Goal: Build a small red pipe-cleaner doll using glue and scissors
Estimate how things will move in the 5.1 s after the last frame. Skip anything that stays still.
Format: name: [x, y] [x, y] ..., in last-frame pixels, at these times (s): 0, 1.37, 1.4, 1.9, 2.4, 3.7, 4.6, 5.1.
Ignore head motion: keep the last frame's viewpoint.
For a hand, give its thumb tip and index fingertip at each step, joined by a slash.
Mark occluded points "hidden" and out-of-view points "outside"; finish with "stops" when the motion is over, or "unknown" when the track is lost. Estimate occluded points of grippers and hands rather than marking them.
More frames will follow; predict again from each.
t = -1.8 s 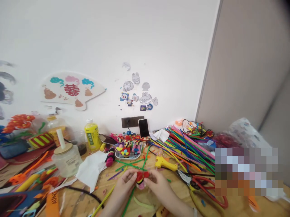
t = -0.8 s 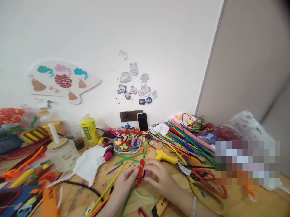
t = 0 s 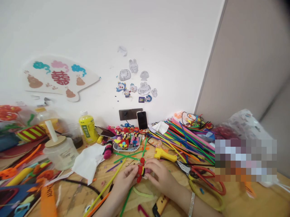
right hand: [147, 175]/[143, 170] [146, 181]/[143, 170] [145, 181]/[143, 170] [149, 175]/[143, 168] [148, 174]/[144, 169] [147, 173]/[143, 168] [148, 174]/[145, 169] [147, 171]/[143, 166]

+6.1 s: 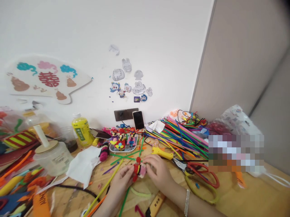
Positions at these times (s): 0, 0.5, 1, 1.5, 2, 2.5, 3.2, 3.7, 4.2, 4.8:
small red pipe-cleaner doll: [139, 169] [133, 171] [141, 160] [138, 163] [136, 164] [136, 167] [135, 168] [131, 178] [126, 177] [126, 177]
orange lighter with black tip: [155, 205] [155, 205] [155, 205] [155, 205] [155, 205] [155, 205] [155, 205] [155, 205] [155, 205] [152, 181]
left hand: [137, 167]/[136, 170] [132, 165]/[133, 166] [123, 162]/[126, 167] [134, 169]/[133, 177] [136, 170]/[136, 180] [135, 171]/[136, 178] [133, 171]/[132, 172] [132, 182]/[131, 174] [127, 179]/[124, 176] [126, 181]/[122, 171]
right hand: [149, 166]/[144, 166] [142, 179]/[139, 170] [149, 158]/[145, 166] [147, 162]/[142, 168] [141, 170]/[136, 175] [142, 169]/[141, 175] [141, 171]/[142, 177] [137, 180]/[138, 188] [143, 175]/[142, 173] [151, 176]/[146, 176]

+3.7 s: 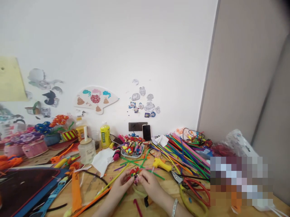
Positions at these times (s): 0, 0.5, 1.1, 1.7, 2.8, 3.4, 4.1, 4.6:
small red pipe-cleaner doll: [135, 174] [131, 173] [131, 172] [137, 177] [137, 177] [136, 176] [134, 180] [141, 181]
orange lighter with black tip: [149, 201] [149, 201] [149, 179] [150, 186] hidden hidden [147, 187] hidden
left hand: [135, 177]/[135, 173] [132, 173]/[130, 173] [131, 173]/[129, 168] [137, 179]/[135, 174] [137, 179]/[135, 173] [136, 179]/[135, 174] [136, 188]/[132, 180] [136, 185]/[134, 176]
right hand: [138, 176]/[139, 183] [144, 174]/[143, 173] [149, 175]/[146, 177] [149, 178]/[151, 187] unknown

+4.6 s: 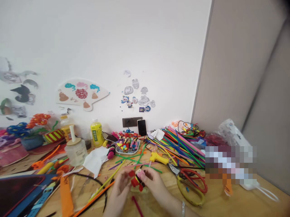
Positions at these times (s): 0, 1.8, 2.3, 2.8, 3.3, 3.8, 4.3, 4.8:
small red pipe-cleaner doll: [138, 178] hidden hidden [130, 183] [133, 184] [132, 181] [137, 179] [135, 184]
long black pipe cleaner: hidden hidden [178, 150] [177, 137] [151, 147] [165, 173] [164, 169] [163, 169]
right hand: [140, 174]/[138, 178] [161, 161]/[161, 160] [180, 149]/[179, 152] [194, 140]/[190, 138] [162, 151]/[159, 154] [139, 187]/[136, 188] [141, 185]/[139, 188] [141, 185]/[140, 185]

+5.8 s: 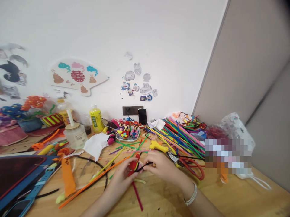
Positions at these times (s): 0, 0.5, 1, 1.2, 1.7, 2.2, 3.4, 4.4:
small red pipe-cleaner doll: [135, 166] [138, 167] [137, 167] [138, 168] [138, 168] [138, 171] [135, 168] [127, 153]
long black pipe cleaner: [149, 163] [152, 163] [151, 164] [151, 163] [152, 162] [163, 155] [163, 158] [156, 163]
left hand: [137, 173]/[137, 161] [142, 175]/[140, 159] [141, 173]/[139, 159] [140, 173]/[140, 160] [139, 175]/[141, 161] [139, 175]/[143, 162] [134, 171]/[137, 159] [131, 160]/[129, 171]
right hand: [143, 168]/[142, 169] [145, 166]/[144, 168] [143, 167]/[143, 170] [143, 168]/[143, 171] [144, 166]/[141, 168] [143, 167]/[143, 168] [143, 162]/[142, 168] [173, 161]/[171, 158]

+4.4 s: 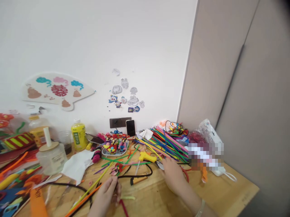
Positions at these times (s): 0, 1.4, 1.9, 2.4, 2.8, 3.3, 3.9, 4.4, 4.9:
small red pipe-cleaner doll: [116, 170] hidden [117, 169] [117, 169] [117, 169] [117, 169] [119, 166] [117, 160] [118, 179]
long black pipe cleaner: [144, 175] [148, 164] [164, 164] [166, 167] [166, 167] [166, 167] [166, 167] [166, 167] hidden
scissors with red and yellow handles: [165, 169] hidden hidden hidden [167, 153] [165, 151] [170, 155] stops
yellow hot glue gun: [146, 157] [146, 157] [146, 157] [146, 157] [146, 157] [146, 157] [145, 153] [159, 145] [144, 164]
left hand: [120, 176]/[118, 189] [136, 153]/[133, 160] [145, 154]/[148, 159] [156, 141]/[158, 146] [141, 152]/[141, 157] [128, 176]/[127, 184] [121, 169]/[120, 165] [122, 158]/[119, 158] [120, 172]/[113, 176]

